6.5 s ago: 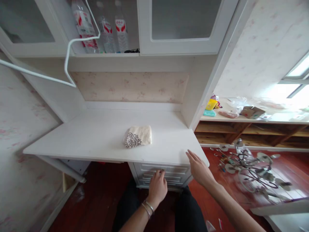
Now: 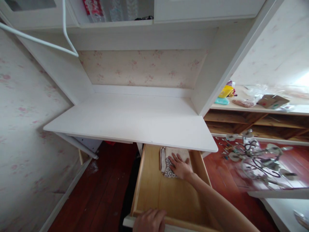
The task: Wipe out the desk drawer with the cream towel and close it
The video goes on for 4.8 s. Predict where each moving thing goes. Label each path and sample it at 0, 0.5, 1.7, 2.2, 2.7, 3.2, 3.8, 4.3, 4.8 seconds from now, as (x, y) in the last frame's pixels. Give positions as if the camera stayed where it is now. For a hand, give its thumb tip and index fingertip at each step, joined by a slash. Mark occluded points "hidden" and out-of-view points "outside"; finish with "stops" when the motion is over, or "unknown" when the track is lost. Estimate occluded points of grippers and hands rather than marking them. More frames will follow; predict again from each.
cream towel with patterned corner: (174, 162) (182, 180) (157, 183) (157, 161) (178, 165) (184, 183) (166, 193) (156, 164) hidden
right hand: (171, 166)/(169, 157) (186, 195)/(177, 175) (147, 194)/(144, 181) (150, 164)/(147, 155) (175, 169)/(170, 159) (185, 200)/(176, 178) (166, 219)/(157, 189) (152, 177)/(148, 161) unknown

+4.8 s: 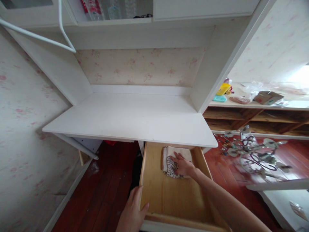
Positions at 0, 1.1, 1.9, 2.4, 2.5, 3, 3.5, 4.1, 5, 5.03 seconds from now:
cream towel with patterned corner: hidden (170, 186) (159, 159) (183, 162) (183, 162) (187, 192) (159, 186) (159, 159) (185, 181) (186, 183)

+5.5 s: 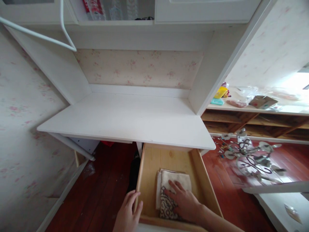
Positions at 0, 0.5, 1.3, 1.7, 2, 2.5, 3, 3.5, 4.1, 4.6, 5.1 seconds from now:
cream towel with patterned corner: (173, 191) (157, 179) (180, 163) (184, 188) (176, 192) (157, 180) (159, 160) (181, 163) (181, 192) (156, 176) (165, 162)
right hand: (178, 212)/(165, 191) (154, 191)/(148, 176) (180, 171)/(174, 159) (193, 205)/(178, 185) (180, 209)/(166, 190) (148, 187)/(145, 170) (153, 164)/(151, 154) (177, 167)/(174, 157) (179, 209)/(170, 185) (149, 186)/(145, 167) (162, 170)/(159, 155)

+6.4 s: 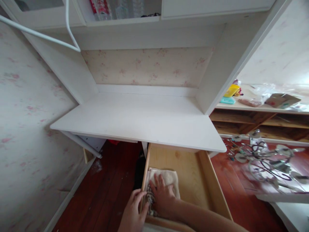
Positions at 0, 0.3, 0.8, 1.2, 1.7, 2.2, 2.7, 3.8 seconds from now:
cream towel with patterned corner: (163, 189) (162, 165) (164, 161) (163, 171) (162, 158) (176, 175) (197, 201) hidden
right hand: (155, 206)/(150, 182) (156, 172)/(154, 158) (169, 179)/(162, 163) (165, 178)/(159, 179) (164, 157)/(157, 155) unknown

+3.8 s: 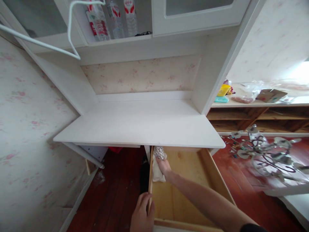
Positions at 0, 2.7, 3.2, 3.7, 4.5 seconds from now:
cream towel with patterned corner: hidden hidden (159, 182) (162, 172) (165, 161)

